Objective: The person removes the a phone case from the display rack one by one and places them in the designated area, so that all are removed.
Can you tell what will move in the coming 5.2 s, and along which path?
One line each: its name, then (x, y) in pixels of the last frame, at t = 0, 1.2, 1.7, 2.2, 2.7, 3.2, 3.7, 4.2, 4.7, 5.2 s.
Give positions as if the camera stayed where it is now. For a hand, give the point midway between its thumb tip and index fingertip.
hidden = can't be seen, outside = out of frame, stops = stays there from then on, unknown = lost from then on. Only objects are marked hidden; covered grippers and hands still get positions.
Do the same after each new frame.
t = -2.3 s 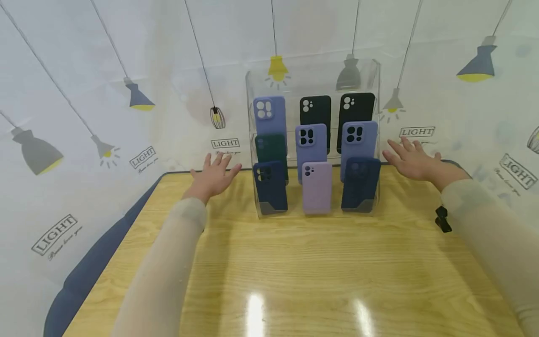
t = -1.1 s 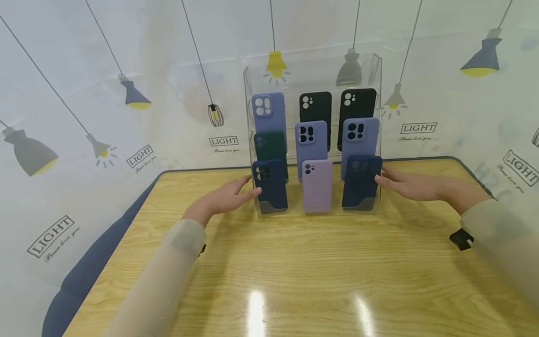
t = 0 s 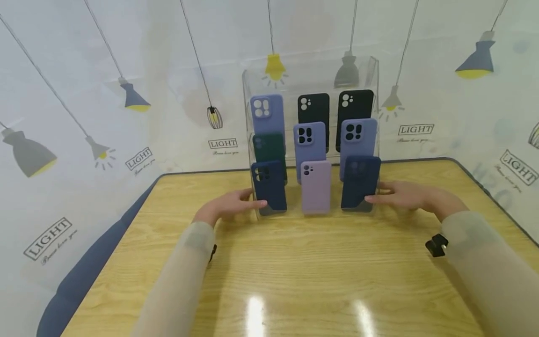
navy blue phone case: (360, 183) (360, 183) (360, 183) (360, 183) (351, 188) (352, 185) (353, 182) (303, 188) (263, 246) (254, 252)
right hand: (367, 189) (367, 189) (371, 180) (363, 162) (355, 175) (355, 176) (356, 171) (311, 171) (270, 219) (266, 227)

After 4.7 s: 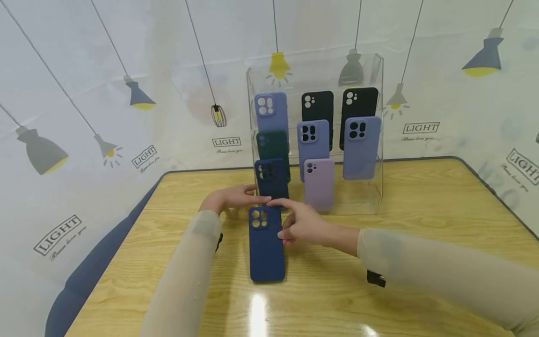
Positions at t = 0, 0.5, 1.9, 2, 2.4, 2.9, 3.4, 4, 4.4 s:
navy blue phone case: (266, 243) (258, 249) stops
right hand: (274, 217) (270, 225) (270, 227) (270, 226) (275, 205) (309, 164) (331, 161) (329, 175) (328, 173)

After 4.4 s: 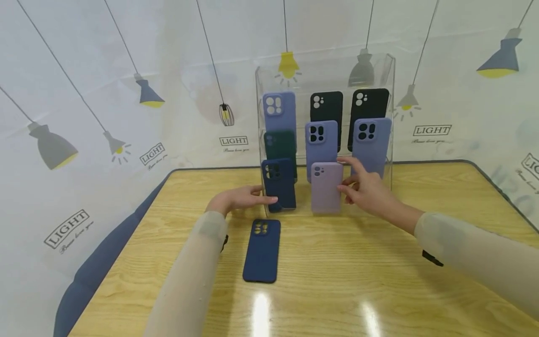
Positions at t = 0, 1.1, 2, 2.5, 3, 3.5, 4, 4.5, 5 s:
light pink phone case: (327, 187) (310, 174) (297, 223) (296, 245) (296, 248) stops
right hand: (336, 174) (319, 160) (304, 201) (303, 220) (303, 225) (302, 226) (303, 227) (304, 230) (299, 195)

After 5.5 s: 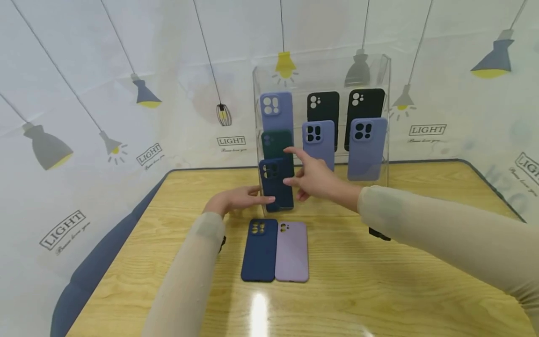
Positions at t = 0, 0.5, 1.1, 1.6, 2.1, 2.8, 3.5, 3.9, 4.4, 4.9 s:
navy blue phone case: (276, 184) (276, 187) (277, 187) (276, 187) (278, 174) (332, 229) (330, 245) (328, 246) stops
right hand: (283, 166) (281, 173) (283, 174) (284, 174) (285, 163) (335, 204) (333, 221) (331, 222) stops

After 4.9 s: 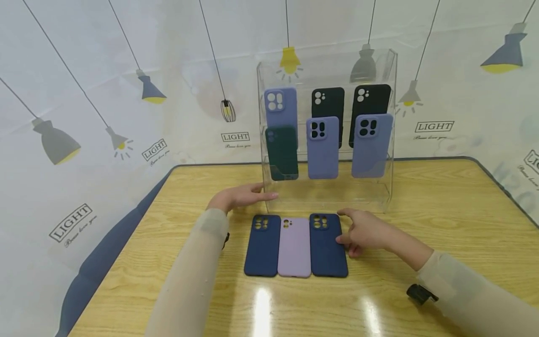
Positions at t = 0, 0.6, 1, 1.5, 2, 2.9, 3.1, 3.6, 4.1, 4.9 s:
periwinkle phone case: (371, 146) (371, 146) (371, 146) (371, 146) (372, 146) (366, 148) (364, 142) (366, 129) (366, 159) (368, 223)
right hand: (333, 223) (340, 190) (352, 151) (377, 116) (378, 126) (373, 134) (371, 129) (375, 116) (375, 143) (372, 201)

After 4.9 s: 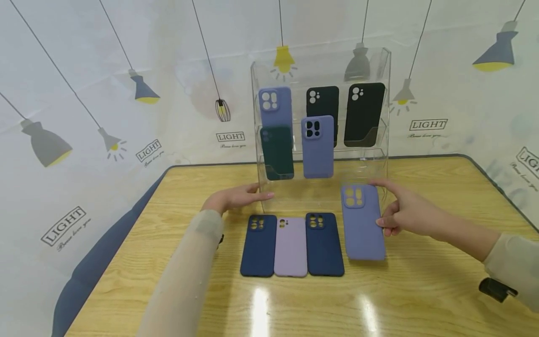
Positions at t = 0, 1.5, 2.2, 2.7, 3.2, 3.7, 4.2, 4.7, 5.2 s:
periwinkle phone case: (363, 222) (359, 239) (360, 242) stops
right hand: (367, 200) (365, 220) (364, 226) (365, 216) (348, 170) (335, 132) (325, 127) (324, 135) (324, 137)

